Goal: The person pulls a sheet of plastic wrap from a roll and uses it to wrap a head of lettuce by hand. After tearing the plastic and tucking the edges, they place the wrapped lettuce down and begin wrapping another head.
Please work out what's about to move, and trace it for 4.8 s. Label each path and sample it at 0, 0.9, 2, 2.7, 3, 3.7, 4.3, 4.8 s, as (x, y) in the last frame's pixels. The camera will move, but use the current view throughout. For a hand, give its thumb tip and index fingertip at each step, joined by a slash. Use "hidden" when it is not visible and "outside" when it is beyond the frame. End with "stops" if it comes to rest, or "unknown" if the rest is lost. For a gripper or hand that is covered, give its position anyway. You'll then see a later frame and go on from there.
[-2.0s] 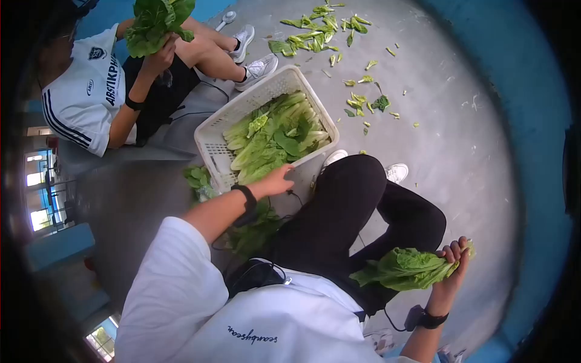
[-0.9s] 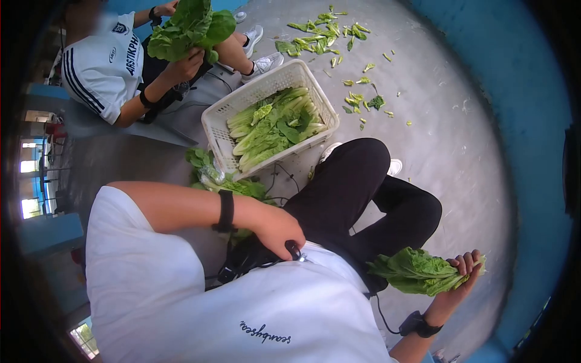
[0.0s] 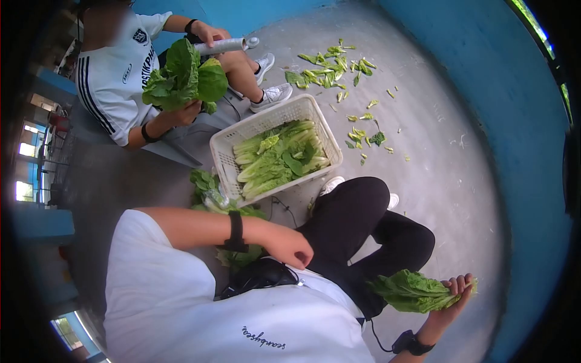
bunch of green lettuce: (419, 291) (427, 276) (441, 223) (445, 233) (442, 220) (440, 229) (423, 258) (413, 273)
roll of plastic wrap: (221, 46) (284, 136) (312, 143) (285, 153) (285, 159) (296, 155) (401, 199) (398, 239)
left hand: (303, 267)/(303, 264) (264, 109)/(250, 118) (335, 150)/(329, 146) (280, 161)/(273, 147) (273, 164)/(267, 156) (294, 159)/(286, 165) (375, 238)/(387, 202) (364, 274)/(376, 245)
right hand: (471, 284)/(469, 280) (471, 270)/(469, 268) (480, 211)/(476, 214) (485, 222)/(483, 219) (478, 204)/(477, 204) (458, 221)/(457, 224) (419, 249)/(427, 245) (420, 255)/(424, 256)

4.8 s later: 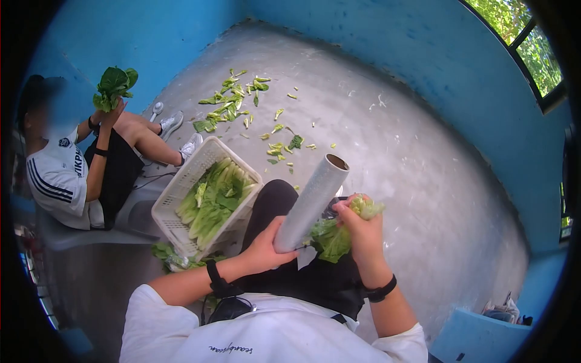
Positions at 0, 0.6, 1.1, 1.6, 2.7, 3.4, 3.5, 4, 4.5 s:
bunch of green lettuce: (343, 229) (319, 259) (361, 259) (373, 268) (328, 245) (327, 254) (329, 255) (350, 243) (323, 250)
roll of plastic wrap: (310, 204) (274, 247) (266, 253) (250, 262) (272, 260) (269, 253) (268, 254) (267, 255) (276, 264)
sheet of clear plastic wrap: hidden (297, 258) (307, 266) (302, 272) (289, 271) (286, 272) (286, 272) (304, 243) (307, 231)
left hand: (299, 255)/(294, 221) (289, 245)/(296, 212) (289, 266)/(295, 231) (265, 259)/(287, 242) (283, 269)/(293, 237) (292, 248)/(290, 232) (291, 249)/(289, 231) (288, 262)/(288, 239) (295, 277)/(297, 248)
right hand: (337, 206)/(345, 205) (314, 267)/(316, 260) (359, 267)/(362, 260) (364, 271)/(369, 266) (301, 258)/(306, 246) (309, 287)/(304, 276) (310, 287)/(307, 278) (333, 237)/(338, 231) (306, 255)/(312, 247)

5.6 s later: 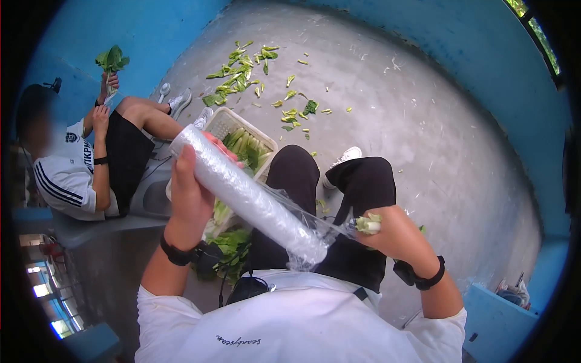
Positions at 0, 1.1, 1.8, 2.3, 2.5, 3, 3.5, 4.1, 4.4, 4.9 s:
bunch of green lettuce: (370, 223) (429, 219) (355, 195) (341, 210) (348, 216) (392, 236) (422, 231) (370, 218) (383, 228) (419, 230)
roll of plastic wrap: (250, 197) (230, 177) (230, 198) (223, 199) (234, 195) (210, 179) (193, 182) (210, 188) stops
sheet of clear plastic wrap: (322, 227) (312, 188) (294, 196) (289, 225) (291, 221) (356, 229) (371, 221) (352, 196) (364, 196) (393, 215)
left hand: (183, 142)/(213, 141) (168, 114)/(199, 116) (196, 161)/(234, 152) (159, 156)/(195, 149) (164, 140)/(193, 141) (152, 133)/(170, 136) (151, 173)/(159, 175) (292, 187)/(293, 171) (366, 234)/(364, 214) (373, 225)/(373, 227)
right hand: (363, 236)/(368, 230) (432, 189)/(432, 191) (333, 218)/(334, 205) (313, 223)/(319, 211) (322, 242)/(326, 235) (378, 269)/(370, 260) (402, 251)/(401, 240) (364, 211)/(368, 206) (373, 217)/(376, 214) (405, 218)/(410, 215)

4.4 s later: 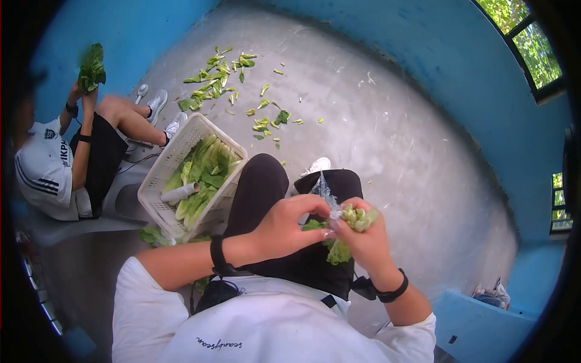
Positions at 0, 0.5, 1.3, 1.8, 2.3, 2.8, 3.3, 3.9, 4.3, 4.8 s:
bunch of green lettuce: (345, 231) (382, 232) (362, 229) (369, 228) (327, 234) (332, 231) (345, 232) (288, 226) (266, 220) (264, 217)
sheet of clear plastic wrap: (326, 200) (355, 218) (331, 219) (324, 215) (277, 202) (309, 200) (303, 220) (254, 206) (235, 222) (236, 223)
left hand: (329, 236)/(326, 217) (335, 227)/(335, 229) (324, 224)/(321, 212) (301, 214)/(305, 202) (247, 175)/(248, 161) (302, 244)/(311, 207) (289, 212)/(288, 218) (247, 225)/(249, 212) (238, 220)/(236, 207) (231, 212)/(228, 211)
right hand: (334, 220)/(338, 216) (366, 220)/(372, 218) (343, 226)/(351, 219) (359, 221)/(369, 214) (306, 235)/(312, 224) (316, 226)/(319, 217) (335, 218)/(340, 213) (262, 210)/(266, 206) (235, 205)/(244, 185) (235, 200)/(250, 179)

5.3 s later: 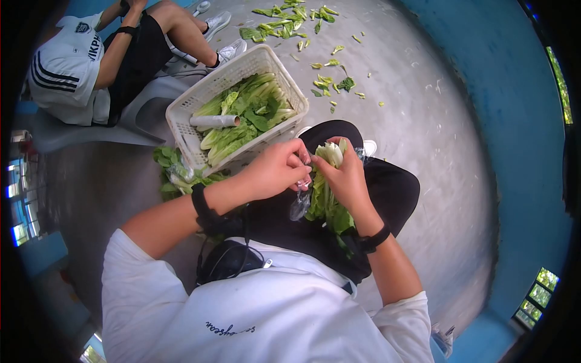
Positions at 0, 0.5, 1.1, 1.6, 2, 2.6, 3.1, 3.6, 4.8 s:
bunch of green lettuce: (331, 189) (334, 189) (335, 188) (338, 192) (336, 192) (345, 198) (339, 195) stops
sheet of clear plastic wrap: (303, 189) (343, 168) (348, 171) (320, 179) (349, 164) (355, 169) (343, 172) (334, 182) (345, 181)
left hand: (308, 168)/(305, 164) (331, 165)/(328, 162) (337, 162)/(326, 158) (334, 159)/(321, 157) (339, 158)/(326, 155) (341, 158)/(326, 152) (324, 168)/(338, 162) (330, 176)/(326, 161) (339, 174)/(342, 166)
right hand: (315, 157)/(331, 144) (343, 141)/(325, 140) (341, 149)/(333, 149) (345, 158)/(349, 153) (351, 158)/(367, 136) (364, 175)/(370, 181) (345, 173)/(340, 175) (348, 176)/(344, 181) (348, 174)/(344, 178)

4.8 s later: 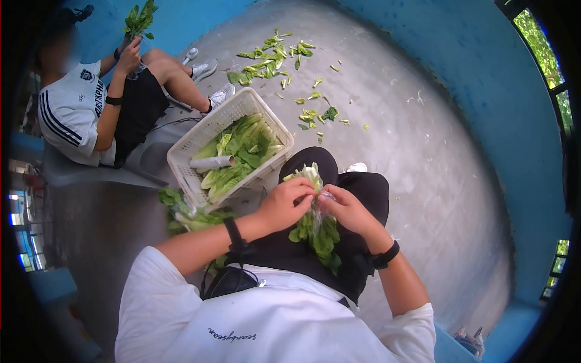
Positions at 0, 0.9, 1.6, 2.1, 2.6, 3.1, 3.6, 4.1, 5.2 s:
bunch of green lettuce: (316, 218) (318, 215) (314, 212) (316, 207) (318, 211) (318, 215) (331, 222) (343, 231) (331, 214)
sheet of clear plastic wrap: (318, 205) (321, 199) (310, 202) (310, 199) (312, 207) (313, 213) (330, 225) (346, 235) (337, 220)
left hand: (311, 200)/(313, 193) (312, 221)/(319, 201) (310, 193)/(306, 188) (307, 188)/(303, 181) (306, 198)/(303, 185) (304, 201)/(303, 192) (320, 211)/(318, 211) (338, 227)/(341, 196) (335, 212)/(342, 188)
right hand: (319, 199)/(317, 202) (330, 187)/(334, 187) (319, 187)/(311, 190) (308, 216)/(303, 195) (322, 189)/(331, 181) (316, 199)/(317, 188) (343, 207)/(330, 190) (356, 216)/(337, 200) (354, 215)/(360, 209)

